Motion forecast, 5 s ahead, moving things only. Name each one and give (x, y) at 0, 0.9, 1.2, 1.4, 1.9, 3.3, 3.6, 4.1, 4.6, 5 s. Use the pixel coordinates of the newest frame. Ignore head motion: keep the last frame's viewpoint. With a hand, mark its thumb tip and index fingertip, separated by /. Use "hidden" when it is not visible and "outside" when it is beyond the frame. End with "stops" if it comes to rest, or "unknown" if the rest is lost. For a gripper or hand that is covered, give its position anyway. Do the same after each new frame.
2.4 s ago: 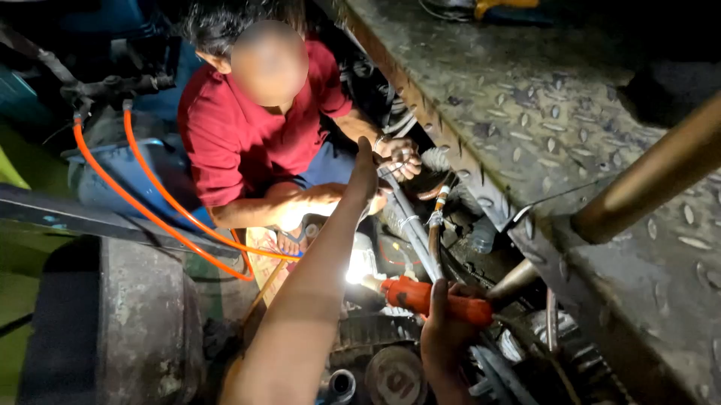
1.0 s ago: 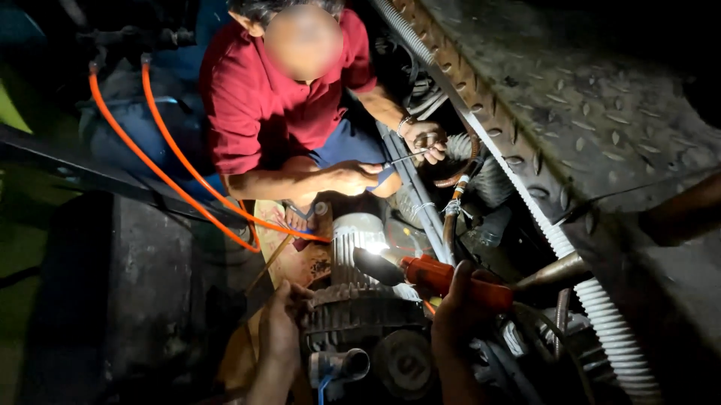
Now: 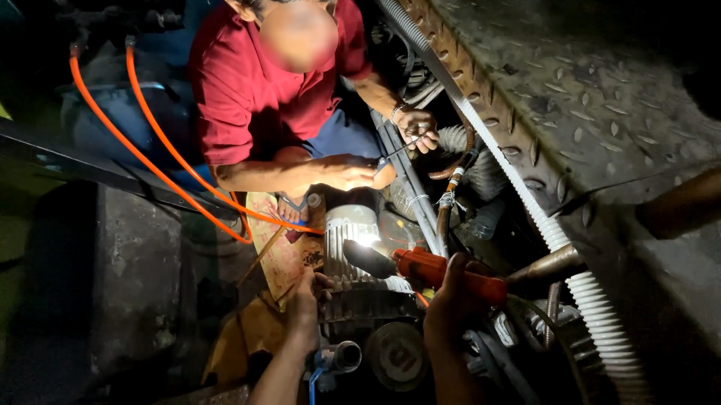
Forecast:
left hand: (304, 270)/(325, 283) (336, 281)/(328, 286) (336, 280)/(329, 287) (336, 281)/(329, 289) (336, 284)/(333, 285) (342, 281)/(341, 279) (343, 281)/(343, 281) (344, 282)/(344, 279) (340, 288)/(344, 284) (345, 282)/(345, 281)

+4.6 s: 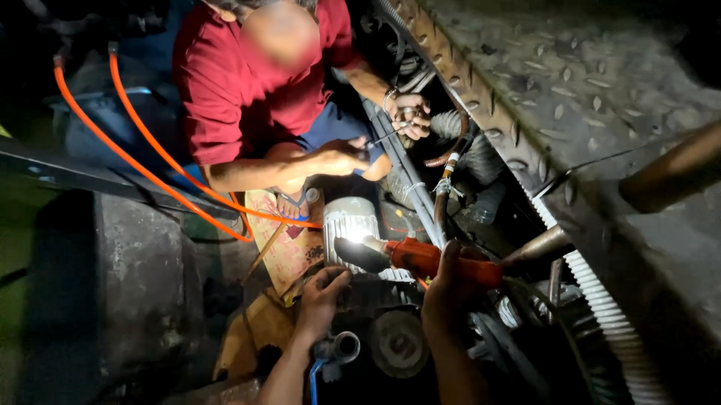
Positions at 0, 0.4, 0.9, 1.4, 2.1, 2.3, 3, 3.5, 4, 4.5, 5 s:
right hand: (454, 247)/(465, 252) (450, 240)/(467, 252) (455, 238)/(475, 246) (447, 235)/(460, 244) (457, 235)/(465, 245) stops

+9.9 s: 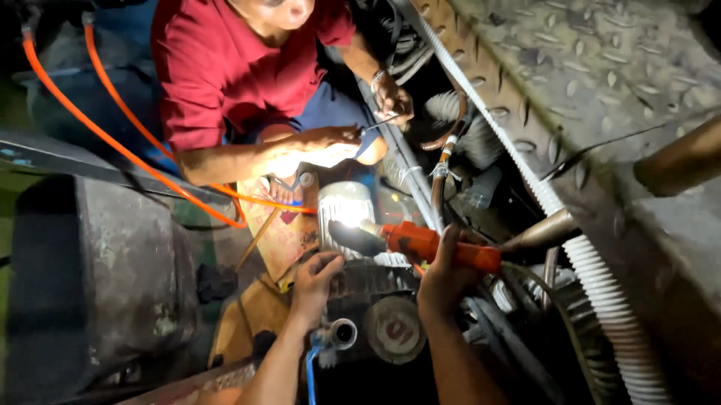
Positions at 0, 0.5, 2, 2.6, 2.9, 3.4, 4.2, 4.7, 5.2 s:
left hand: (343, 260)/(342, 258) (342, 256)/(343, 255) (340, 255)/(340, 255) (331, 247)/(337, 228) (334, 251)/(343, 231) (331, 253)/(342, 232) (331, 253)/(343, 230) stops
right hand: (454, 228)/(464, 242) (458, 223)/(467, 239) (456, 223)/(464, 236) (448, 257)/(453, 269) (455, 260)/(459, 269) (450, 262)/(454, 271) (455, 253)/(457, 264) (458, 247)/(457, 259) (456, 246)/(457, 255)

